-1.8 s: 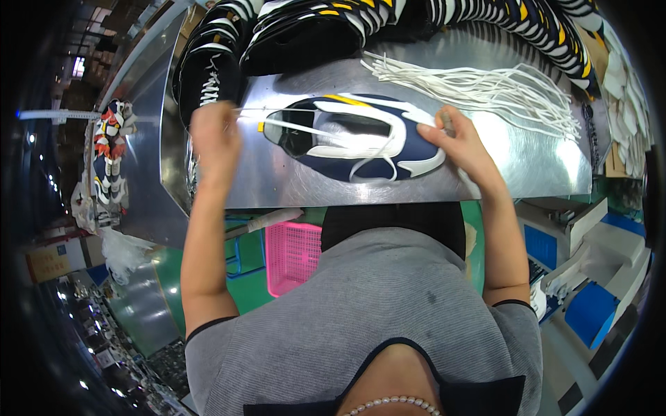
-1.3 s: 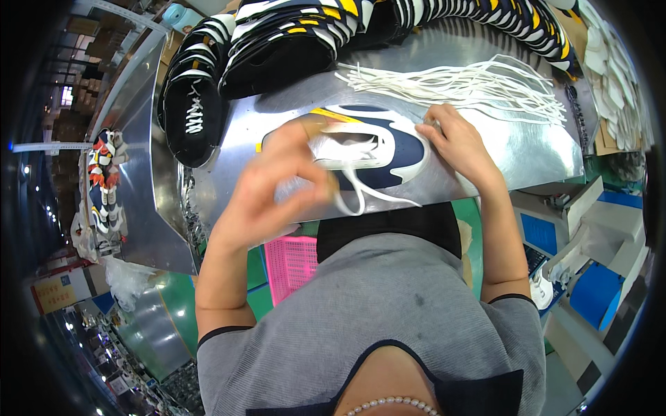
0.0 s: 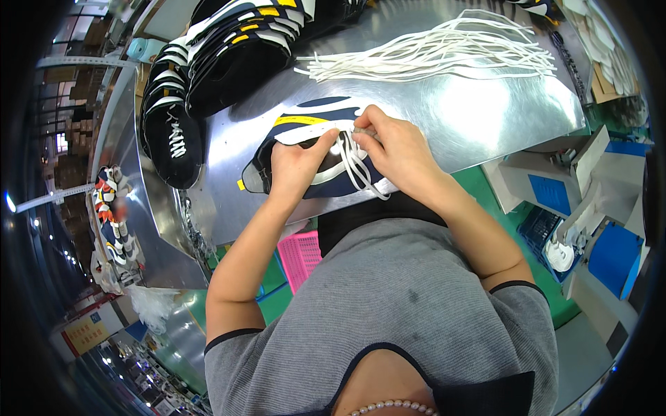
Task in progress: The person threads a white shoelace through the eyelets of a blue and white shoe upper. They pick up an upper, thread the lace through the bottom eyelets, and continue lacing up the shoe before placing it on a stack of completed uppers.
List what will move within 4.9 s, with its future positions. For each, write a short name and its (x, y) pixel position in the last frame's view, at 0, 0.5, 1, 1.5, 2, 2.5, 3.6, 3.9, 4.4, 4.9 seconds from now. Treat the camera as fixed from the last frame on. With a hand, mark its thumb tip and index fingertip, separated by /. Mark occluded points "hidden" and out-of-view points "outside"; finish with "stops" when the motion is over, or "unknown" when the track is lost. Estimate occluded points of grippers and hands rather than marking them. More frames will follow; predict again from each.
navy and white shoe upper with yellow stripe: (321, 149) (324, 148) (324, 149) (329, 160) (325, 154) (319, 156) (324, 157) (327, 160) (319, 168) (331, 173)
white shoelace: (353, 158) (357, 180) (359, 154) (329, 147) (350, 150) (343, 144) (349, 149) (350, 150) (345, 188) (342, 174)
small lacing hook tool: (364, 131) (356, 119) (348, 107) (351, 96) (362, 170) (349, 168) (355, 173) (352, 172) (347, 171) (359, 107)
left hand: (334, 133)/(327, 129) (339, 145)/(339, 139) (341, 135)/(338, 124) (264, 207)/(253, 204) (336, 172)/(320, 161) (343, 176)/(330, 170) (338, 178)/(324, 170) (343, 186)/(333, 179) (340, 198)/(330, 197) (350, 204)/(332, 181)
right hand: (357, 136)/(364, 122) (348, 145)/(351, 133) (342, 116)/(346, 105) (347, 103)/(356, 94) (365, 173)/(370, 166) (356, 171)/(362, 170) (362, 174)/(369, 172) (347, 183)/(354, 173) (346, 180)/(340, 170) (333, 125)/(330, 110)

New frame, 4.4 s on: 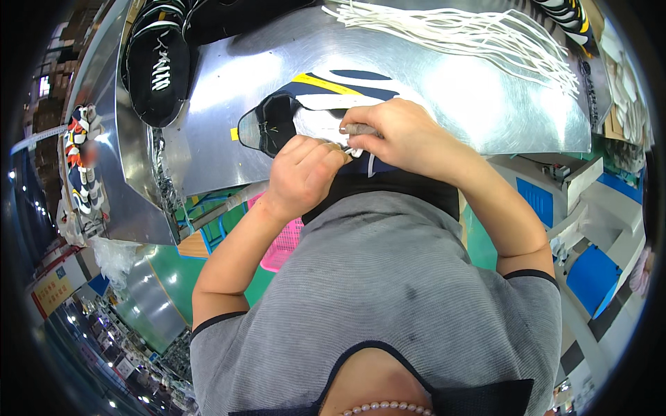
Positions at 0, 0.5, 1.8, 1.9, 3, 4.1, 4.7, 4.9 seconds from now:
navy and white shoe upper with yellow stripe: (331, 120) (346, 128) (337, 119) (335, 119) (344, 110) (346, 97) (326, 70) (337, 67)
white shoelace: (354, 148) (368, 129) (360, 121) (359, 120) (362, 106) (379, 96) (352, 85) (368, 80)
small lacing hook tool: (360, 129) (405, 59) (410, 101) (421, 100) (384, 132) (430, 63) (380, 213) (413, 105)
left hand: (346, 158)/(341, 154) (358, 167)/(350, 136) (328, 117)/(313, 88) (328, 115)/(314, 88) (329, 88)/(329, 72) (366, 139)/(345, 98) (340, 93)/(327, 80) (355, 105)/(349, 96)
right hand: (358, 139)/(351, 126) (369, 71)/(368, 54) (397, 114)/(402, 100) (403, 112)/(408, 95) (381, 129)/(371, 118) (404, 59)/(392, 68) (395, 186)/(396, 181) (383, 112)/(387, 115)

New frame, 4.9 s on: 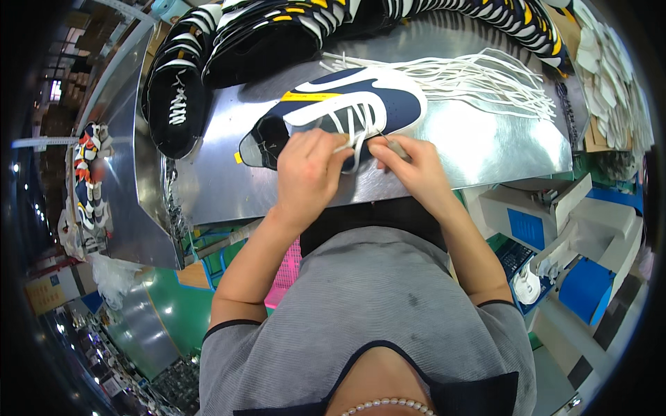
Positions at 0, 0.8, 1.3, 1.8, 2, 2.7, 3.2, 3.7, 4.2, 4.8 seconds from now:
navy and white shoe upper with yellow stripe: (333, 118) (332, 122) (336, 137) (335, 136) (335, 136) (333, 142) (333, 150) (342, 155) (333, 159) (340, 154)
white shoelace: (358, 129) (364, 136) (358, 133) (362, 135) (361, 133) (355, 152) (348, 162) (369, 157) (357, 166) (356, 171)
small lacing hook tool: (396, 149) (393, 226) (391, 126) (395, 143) (382, 165) (443, 148) (360, 141) (424, 112) (369, 128) (384, 130)
left hand: (347, 150)/(342, 142) (346, 149)/(343, 133) (352, 157)/(347, 144) (359, 154)/(346, 145) (358, 153)/(344, 146) (344, 171)/(342, 167) (346, 175)/(345, 168) (353, 178)/(346, 150) (348, 150)/(327, 126) (349, 156)/(341, 129)
right hand: (370, 156)/(375, 158) (375, 229)/(371, 226) (362, 130)/(365, 124) (380, 148)/(391, 137) (381, 166)/(388, 164) (415, 159)/(415, 146) (353, 153)/(348, 139) (391, 119)/(394, 105) (351, 139)/(354, 129) (356, 153)/(364, 138)

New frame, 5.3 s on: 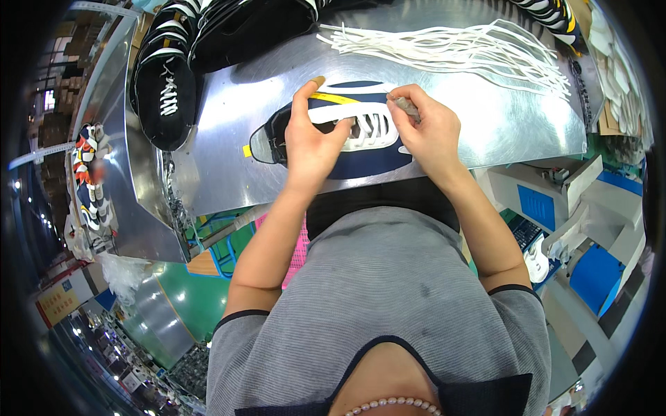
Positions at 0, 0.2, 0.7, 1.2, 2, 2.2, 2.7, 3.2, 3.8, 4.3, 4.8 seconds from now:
navy and white shoe upper with yellow stripe: (343, 130) (344, 132) (350, 128) (341, 123) (340, 130) (340, 130) (339, 128) (342, 135) (347, 135) (291, 155) (158, 108)
white shoelace: (370, 127) (366, 127) (360, 128) (363, 124) (359, 119) (360, 117) (361, 117) (363, 127) (364, 134) (312, 131) (159, 110)
small lacing hook tool: (406, 106) (428, 109) (375, 213) (382, 167) (384, 126) (388, 129) (380, 154) (416, 105) (384, 108) (342, 90) (394, 76)
left hand: (348, 123)/(325, 86) (348, 131)/(336, 92) (347, 106)/(339, 88) (337, 110)/(325, 89) (350, 153)/(339, 138) (350, 154)/(341, 141) (350, 151)/(342, 137) (349, 163)/(339, 137) (346, 156)/(333, 132) (263, 183)/(282, 160) (190, 57)/(173, 56)
right hand: (390, 106)/(395, 97) (401, 111)/(397, 96) (362, 204)/(354, 196) (362, 177)/(355, 163) (356, 128)/(362, 129) (360, 130)/(364, 128) (378, 157)/(389, 155) (405, 114)/(403, 113) (367, 115)/(370, 108) (334, 95)/(329, 93) (370, 76)/(374, 68)

